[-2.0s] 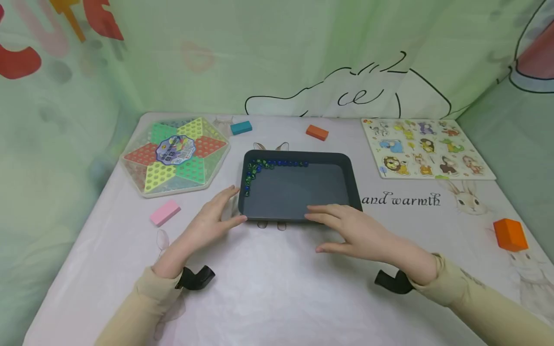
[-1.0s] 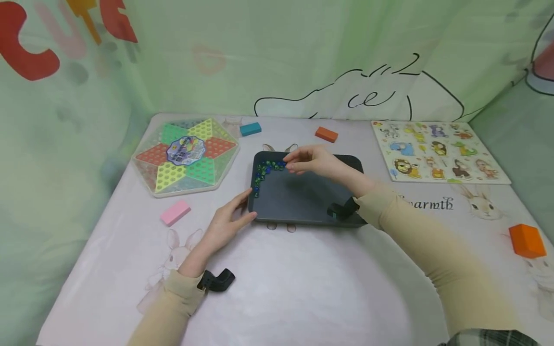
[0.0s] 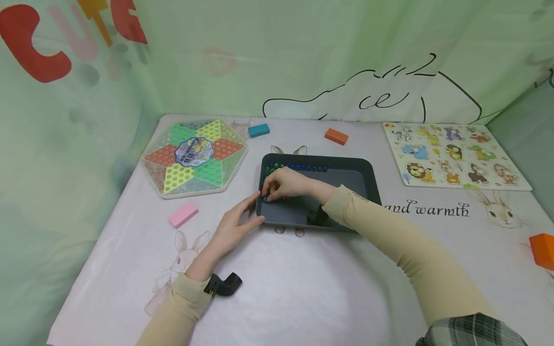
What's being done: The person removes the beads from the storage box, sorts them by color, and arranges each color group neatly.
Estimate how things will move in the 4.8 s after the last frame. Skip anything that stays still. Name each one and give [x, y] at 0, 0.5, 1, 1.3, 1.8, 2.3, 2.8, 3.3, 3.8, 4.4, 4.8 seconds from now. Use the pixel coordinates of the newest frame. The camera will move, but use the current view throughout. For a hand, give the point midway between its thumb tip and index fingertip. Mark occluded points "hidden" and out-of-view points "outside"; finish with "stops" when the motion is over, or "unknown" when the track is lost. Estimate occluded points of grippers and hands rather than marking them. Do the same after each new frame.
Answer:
green glass bead: [265, 199] [266, 199] [272, 212] [268, 234] [269, 248] stops
right hand: [278, 199] [279, 197] [285, 213] [283, 236] [283, 251] [282, 250] [282, 240] [283, 188] [280, 190] stops

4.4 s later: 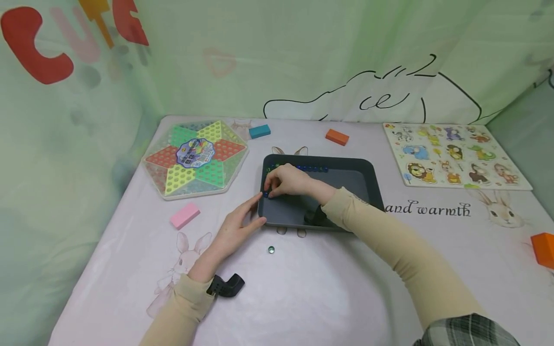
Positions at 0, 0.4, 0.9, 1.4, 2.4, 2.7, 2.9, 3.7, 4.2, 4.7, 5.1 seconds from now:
blue glass bead: [266, 194] [266, 194] [267, 190] [274, 204] [270, 270] stops
right hand: [279, 194] [279, 195] [281, 190] [287, 205] [284, 270] [284, 273] [284, 273] [282, 200] [282, 178] [281, 184] [280, 189]

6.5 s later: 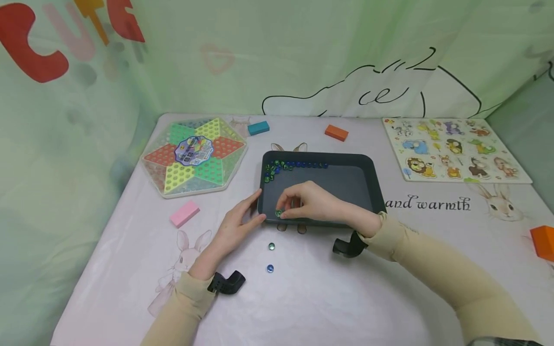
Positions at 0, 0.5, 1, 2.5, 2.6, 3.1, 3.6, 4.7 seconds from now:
green glass bead: [278, 213] [278, 240] [280, 247] stops
right hand: [292, 215] [292, 242] [292, 249] [286, 196] [286, 188] [286, 173] stops

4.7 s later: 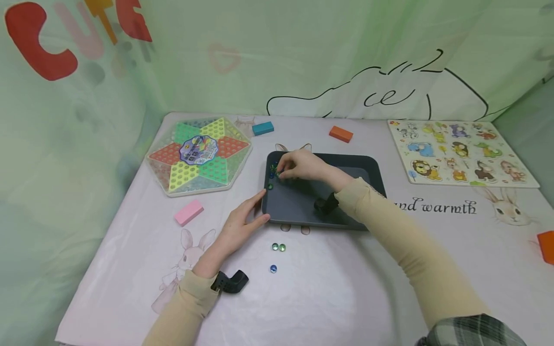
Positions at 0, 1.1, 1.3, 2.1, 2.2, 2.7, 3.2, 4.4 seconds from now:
green glass bead: [278, 177] [291, 202] [295, 215] [293, 249] stops
right hand: [292, 175] [305, 203] [309, 216] [307, 251] [306, 251] [303, 250] [302, 250] [295, 187]

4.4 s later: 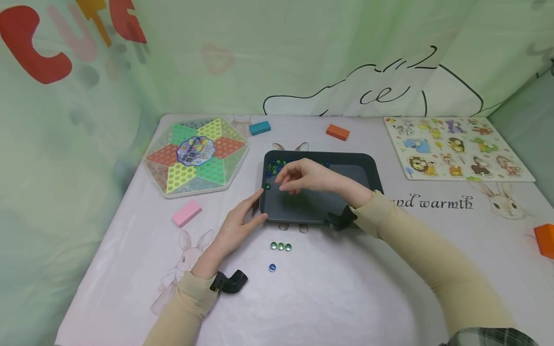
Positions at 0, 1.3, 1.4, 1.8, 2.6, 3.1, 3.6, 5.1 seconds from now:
green glass bead: [267, 186] [268, 186] [268, 186] [269, 185] [278, 187] [289, 216] [298, 236] [295, 247]
right hand: [292, 186] [281, 186] [281, 186] [282, 184] [291, 187] [303, 216] [312, 237] [307, 249]

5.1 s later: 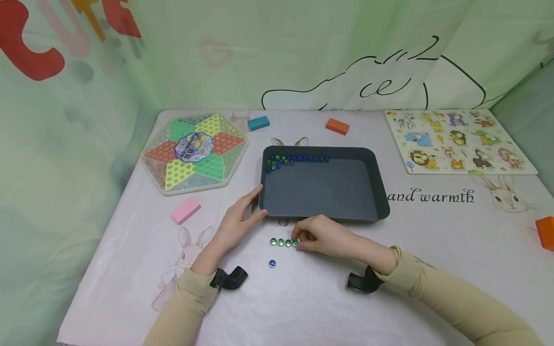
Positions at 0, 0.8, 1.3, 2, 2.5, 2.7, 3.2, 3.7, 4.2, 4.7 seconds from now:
blue glass bead: [268, 170] [268, 170] [268, 170] [268, 170] [269, 173] [269, 174] [275, 177] [287, 197] [286, 237] [281, 262]
right hand: [307, 245] [301, 198] [293, 163] [281, 171] [281, 173] [281, 173] [289, 178] [302, 199] [300, 239] [295, 263]

